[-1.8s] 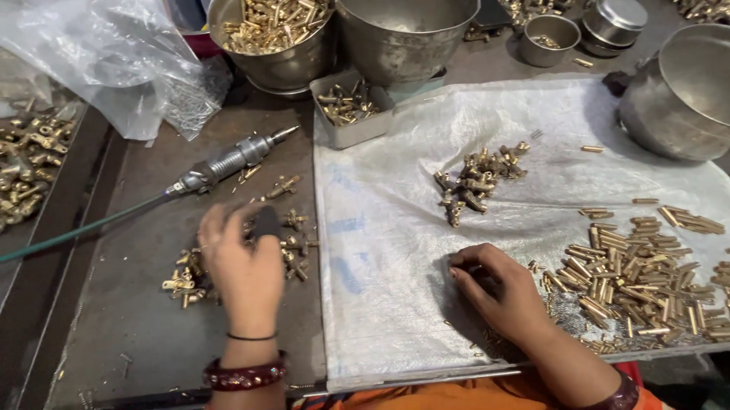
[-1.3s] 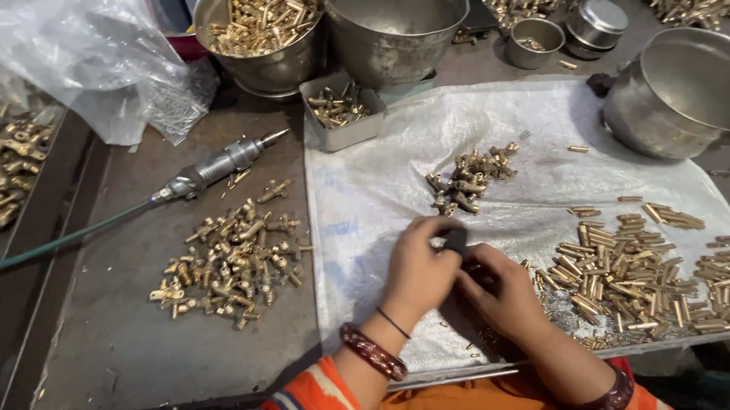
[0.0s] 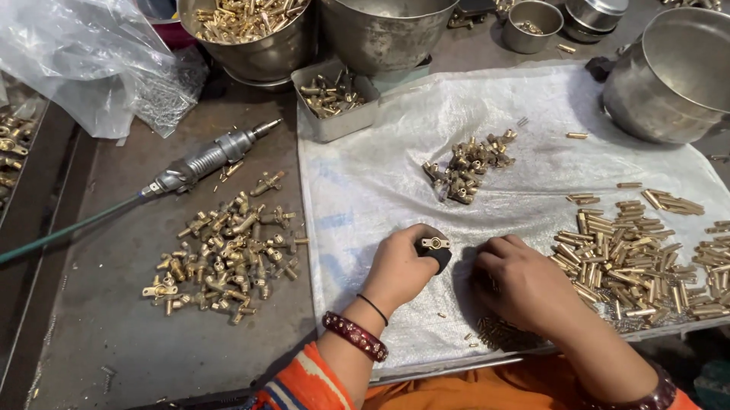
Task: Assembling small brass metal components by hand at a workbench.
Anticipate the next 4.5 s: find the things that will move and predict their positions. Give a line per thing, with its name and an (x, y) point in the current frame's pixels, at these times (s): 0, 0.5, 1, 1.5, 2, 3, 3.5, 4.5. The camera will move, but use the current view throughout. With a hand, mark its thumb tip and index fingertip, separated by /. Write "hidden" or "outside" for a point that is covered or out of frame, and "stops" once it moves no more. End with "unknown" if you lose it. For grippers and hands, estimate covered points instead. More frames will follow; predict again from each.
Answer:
brass valve body: (435, 243) (456, 260) (459, 248) (445, 248) (451, 260) (459, 274) (429, 241) (422, 239)
left hand: (436, 260)/(439, 240) (454, 276)/(466, 251) (455, 271)/(465, 250) (455, 265)/(453, 252) (448, 278)/(454, 265) (459, 266)/(469, 275) (431, 217)/(442, 245) (413, 226)/(423, 237)
right hand: (479, 291)/(474, 262) (474, 265)/(475, 253) (517, 218)/(519, 199) (579, 210)/(588, 195) (577, 204)/(578, 190) (481, 265)/(476, 247) (454, 325)/(442, 310) (439, 246)/(441, 228)

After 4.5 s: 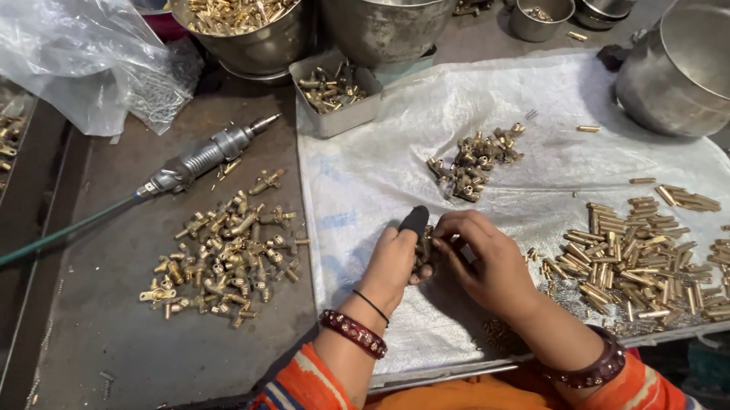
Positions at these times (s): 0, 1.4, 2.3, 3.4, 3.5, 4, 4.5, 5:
brass valve body: hidden hidden (476, 194) (465, 267) (452, 265) (445, 262) (445, 263) (446, 268)
left hand: (414, 227)/(424, 239) (284, 212)/(257, 205) (416, 266)/(419, 246) (475, 287)/(481, 263) (466, 283)/(470, 264) (452, 282)/(462, 268) (454, 281)/(462, 269) (450, 289)/(460, 259)
right hand: (441, 249)/(443, 231) (444, 246)/(449, 228) (480, 202)/(483, 184) (551, 293)/(539, 267) (556, 267)/(556, 250) (536, 298)/(522, 275) (530, 302)/(517, 275) (504, 271)/(499, 249)

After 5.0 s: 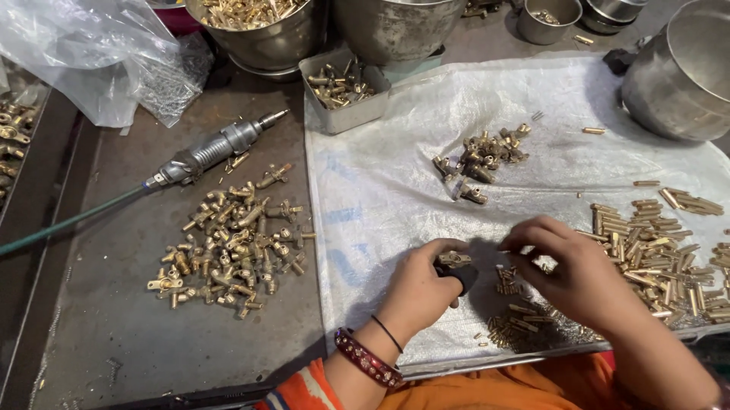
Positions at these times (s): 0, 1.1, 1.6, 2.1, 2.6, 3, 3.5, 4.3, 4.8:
brass valve body: (454, 260) (464, 267) (440, 251) (461, 272) (468, 277) (473, 279) (474, 284) (441, 265) (446, 271)
left hand: (458, 280)/(468, 251) (459, 289)/(465, 256) (453, 265)/(456, 251) (467, 294)/(474, 278) (461, 298)/(472, 279) (473, 301)/(478, 294) (474, 271)/(485, 282) (438, 229)/(458, 271) (442, 249)/(458, 268)
right hand: (512, 264)/(507, 242) (488, 270)/(480, 258) (528, 263)/(535, 247) (484, 279)/(476, 263) (493, 270)/(486, 253) (495, 271)/(490, 258) (495, 283)/(493, 248) (498, 267)/(506, 255) (464, 278)/(466, 260)

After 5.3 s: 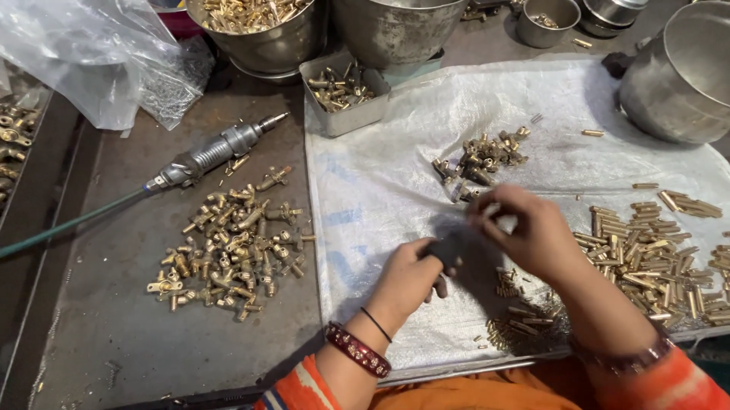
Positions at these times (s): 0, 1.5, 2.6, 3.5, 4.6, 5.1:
brass valve body: (471, 197) (438, 250) (450, 250) (455, 261) (439, 271) (431, 262)
left hand: (446, 254)/(456, 263) (447, 263)/(446, 245) (450, 271)/(461, 251) (452, 282)/(460, 261) (449, 237)/(454, 263) (438, 231)/(446, 254)
right hand: (474, 237)/(470, 220) (531, 294)/(538, 276) (564, 210)/(570, 193) (485, 266)/(481, 258) (512, 260)/(505, 242) (508, 289)/(497, 265)

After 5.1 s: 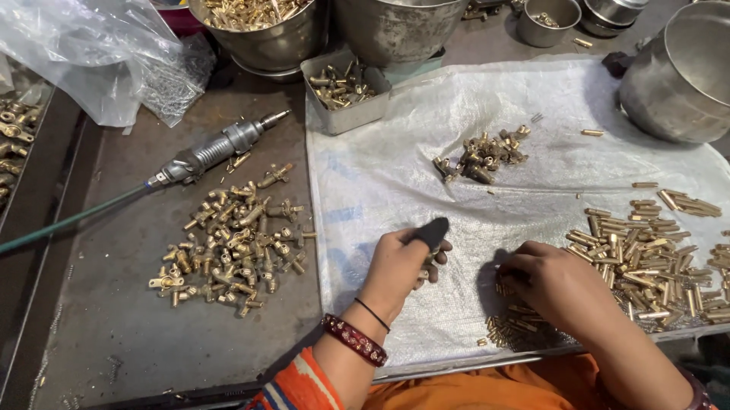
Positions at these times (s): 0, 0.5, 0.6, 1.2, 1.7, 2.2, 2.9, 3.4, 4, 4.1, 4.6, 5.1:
brass valve body: (430, 260) (435, 259) (437, 261) (434, 270) (430, 260) (408, 244) hidden hidden hidden hidden hidden hidden
brass valve body: hidden hidden hidden hidden (476, 188) (478, 193) (483, 199) (474, 198) (472, 296) (475, 302) (505, 299) (414, 231)
left hand: (437, 229)/(446, 252) (429, 242)/(448, 254) (428, 245)/(445, 253) (440, 233)/(451, 262) (436, 235)/(446, 247) (406, 225)/(416, 220) (281, 206)/(277, 195) (441, 273)/(431, 228) (462, 311)/(477, 299) (465, 320)/(478, 303) (499, 331)/(516, 310) (424, 243)/(425, 223)
right hand: (507, 287)/(497, 263) (479, 269)/(477, 254) (463, 269)/(458, 253) (452, 268)/(455, 255) (470, 206)/(478, 176) (473, 207)/(477, 178) (476, 216)/(480, 178) (470, 217)/(477, 183) (593, 302)/(591, 291) (614, 334)/(607, 322) (542, 296)/(523, 283) (499, 262)/(491, 223)

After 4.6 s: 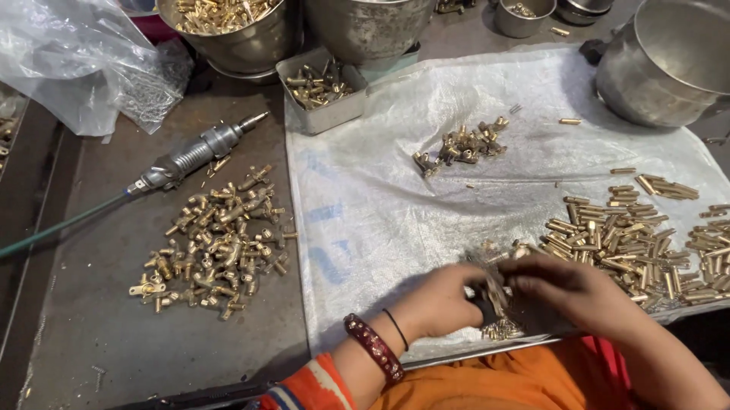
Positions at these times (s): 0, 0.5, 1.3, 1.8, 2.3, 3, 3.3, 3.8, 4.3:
brass valve body: (484, 292) (392, 228) (430, 244) (436, 251) (430, 241) (408, 230) (426, 246) (442, 262) (443, 263)
brass pin: hidden hidden hidden hidden hidden hidden (489, 228) (462, 249) (454, 252)
left hand: (478, 322)/(495, 301) (402, 239)/(403, 220) (447, 261)/(452, 247) (437, 272)/(440, 251) (431, 267)/(436, 237) (409, 253)/(417, 224) (427, 261)/(433, 239) (439, 283)/(450, 259) (436, 283)/(451, 264)
right hand: (520, 286)/(502, 275) (476, 255)/(467, 217) (531, 196)/(532, 183) (461, 245)/(454, 232) (472, 229)/(473, 216) (483, 260)/(494, 240) (493, 237)/(497, 219) (478, 251)/(469, 238) (456, 262)/(455, 245)

